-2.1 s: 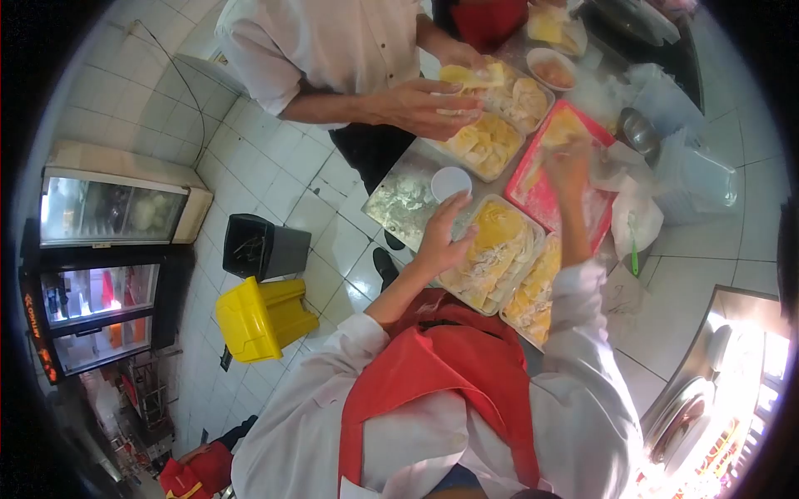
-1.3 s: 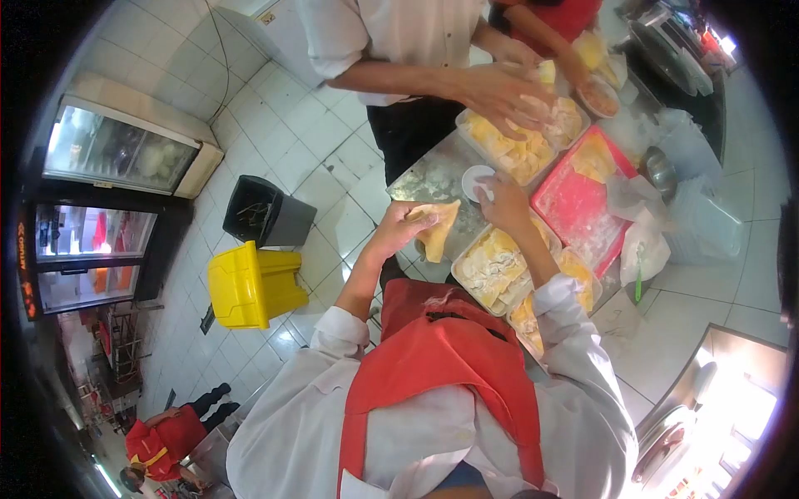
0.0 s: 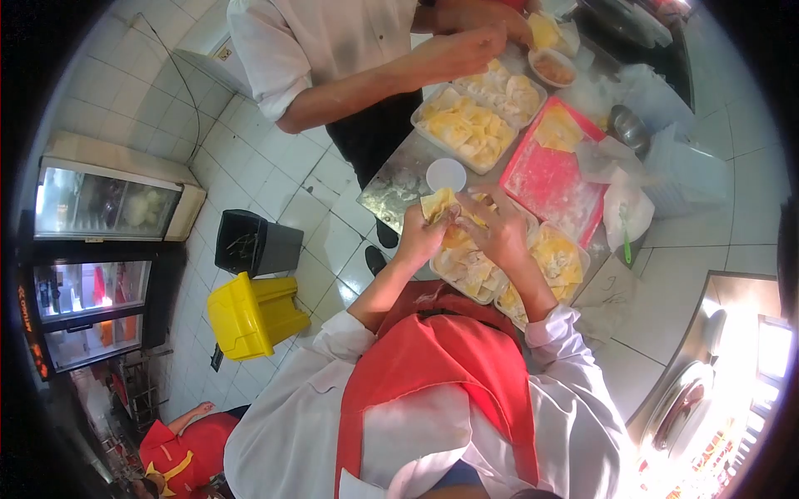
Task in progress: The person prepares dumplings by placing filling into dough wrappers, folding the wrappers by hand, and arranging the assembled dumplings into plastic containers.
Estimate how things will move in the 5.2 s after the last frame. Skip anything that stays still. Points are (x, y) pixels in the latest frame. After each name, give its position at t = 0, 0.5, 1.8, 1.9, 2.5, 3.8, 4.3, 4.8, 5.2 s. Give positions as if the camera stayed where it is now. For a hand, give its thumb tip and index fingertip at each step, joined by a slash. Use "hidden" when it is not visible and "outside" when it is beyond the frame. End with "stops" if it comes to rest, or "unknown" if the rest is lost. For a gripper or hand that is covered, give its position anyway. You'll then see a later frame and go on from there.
yellow dumpling wrapper: (443, 207) (444, 204) (465, 224) (466, 226) (481, 228) (496, 214) (496, 214) hidden hidden
yellow dumpling wrapper: hidden hidden hidden hidden hidden (553, 135) (523, 157) (413, 214) (421, 227)
left hand: (455, 208)/(456, 206) (454, 201)/(454, 200) (474, 235)/(473, 211) (476, 237)/(474, 213) (482, 234)/(479, 211) (451, 223)/(444, 204) (480, 201)/(473, 174) (404, 209)/(408, 194) (405, 208)/(416, 203)
right hand: (466, 218)/(461, 190) (474, 217)/(475, 190) (485, 220)/(497, 197) (485, 222)/(495, 202) (499, 215)/(504, 201) (565, 124)/(577, 111) (517, 141)/(538, 133) (446, 187)/(455, 177) (437, 193)/(438, 173)

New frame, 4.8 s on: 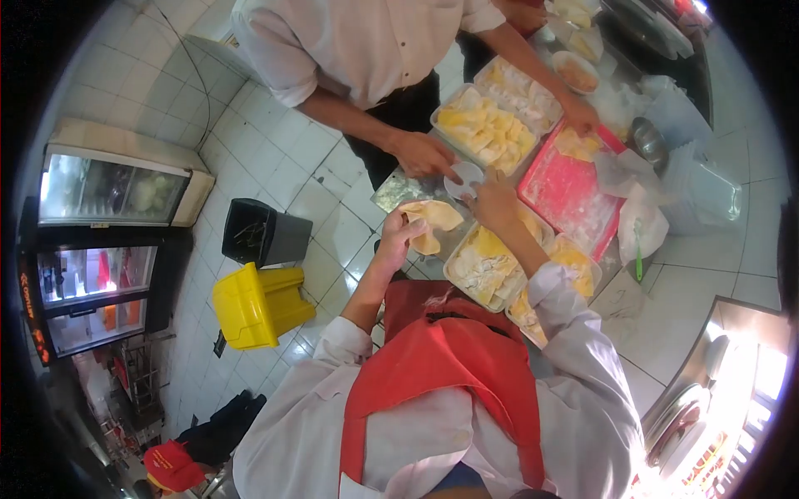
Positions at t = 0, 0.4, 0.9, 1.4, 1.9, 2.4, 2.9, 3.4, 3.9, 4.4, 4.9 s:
yellow dumpling wrapper: (431, 221) (438, 236) (450, 239) (457, 227) (459, 223) (468, 241) (475, 253) (492, 252) (507, 245) stops
floury yellow dumpling wrapper: hidden hidden hidden hidden hidden hidden hidden hidden hidden (574, 140) (541, 168)
left hand: (423, 216)/(427, 199) (424, 215)/(435, 209) (442, 211)/(452, 212) (467, 222)/(469, 219) (468, 217)/(468, 211) (470, 228)/(468, 228) (479, 257)/(478, 234) (481, 259)/(471, 230) (498, 258)/(490, 217) (480, 244)/(471, 209) (497, 222)/(490, 189)
right hand: (465, 192)/(475, 183) (457, 201)/(459, 179) (467, 232)/(472, 193) (478, 240)/(480, 207) (491, 230)/(494, 204) (490, 235)/(501, 195) (488, 244)/(505, 213) (505, 238)/(514, 217) (526, 220)/(533, 201) (570, 149)/(577, 131) (556, 156)/(571, 150)

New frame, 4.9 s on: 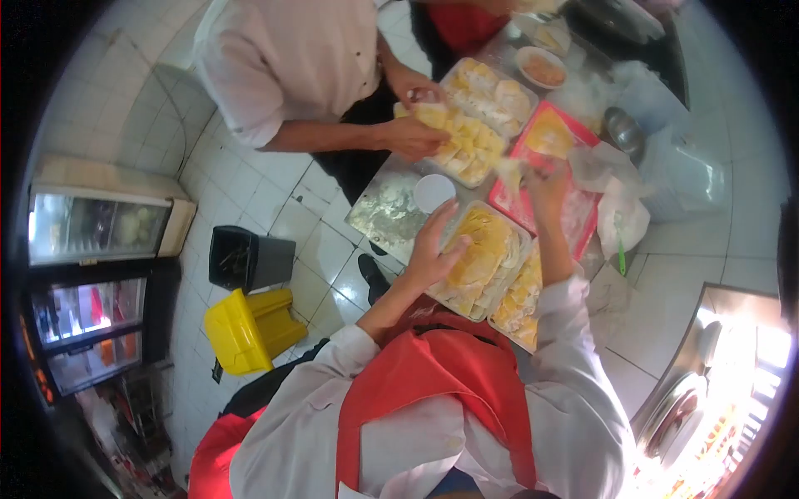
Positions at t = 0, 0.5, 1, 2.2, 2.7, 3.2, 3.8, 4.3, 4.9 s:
floury yellow dumpling wrapper: (511, 175) (399, 244) (404, 255) (418, 245) (428, 248) (420, 238) (420, 241) (414, 234) (418, 240)
left hand: (468, 237)/(458, 204) (388, 236)/(391, 234) (396, 221)/(399, 223) (420, 232)/(423, 227) (427, 240)/(432, 228) (445, 241)/(439, 227) (440, 240)/(440, 229) (431, 237)/(433, 221) (441, 244)/(434, 228)
right hand: (525, 161)/(540, 153) (431, 206)/(438, 195) (414, 232)/(407, 193) (444, 253)/(440, 222) (455, 236)/(459, 207) (459, 236)/(467, 200) (440, 263)/(434, 223) (435, 270)/(427, 226) (461, 246)/(463, 215)

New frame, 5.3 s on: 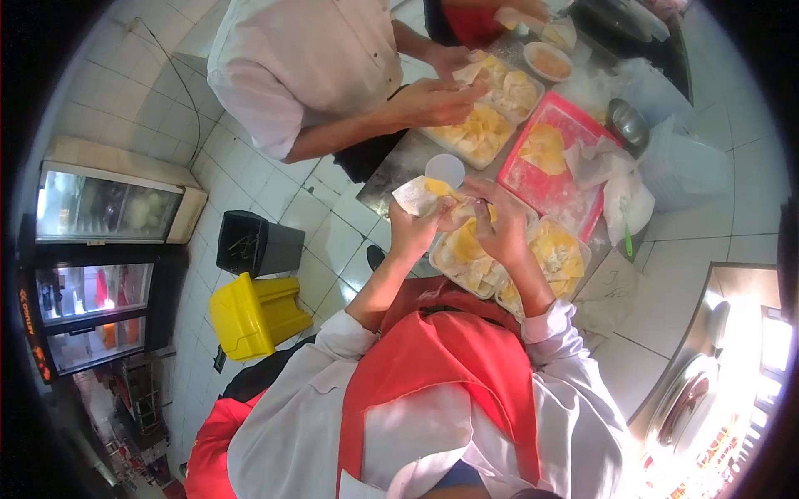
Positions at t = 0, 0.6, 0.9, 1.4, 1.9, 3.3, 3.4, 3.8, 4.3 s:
floury yellow dumpling wrapper: (427, 197) (440, 216) (445, 219) (467, 262) (470, 254) hidden hidden hidden hidden
yellow dumpling wrapper: hidden hidden hidden hidden hidden (435, 198) (412, 203) (401, 218) (422, 211)
left hand: (453, 197)/(446, 187) (443, 215)/(443, 215) (450, 219)/(451, 217) (464, 254)/(461, 237) (471, 258)/(465, 226) (431, 195)/(424, 182) (412, 196)/(408, 185) (399, 211)/(398, 209) (417, 199)/(424, 196)
right hand: (480, 198)/(472, 175) (471, 219)/(462, 185) (462, 218)/(468, 178) (483, 245)/(491, 226) (478, 237)/(485, 225) (448, 181)/(458, 165) (440, 184)/(448, 168) (426, 182)/(424, 161) (436, 203)/(434, 168)

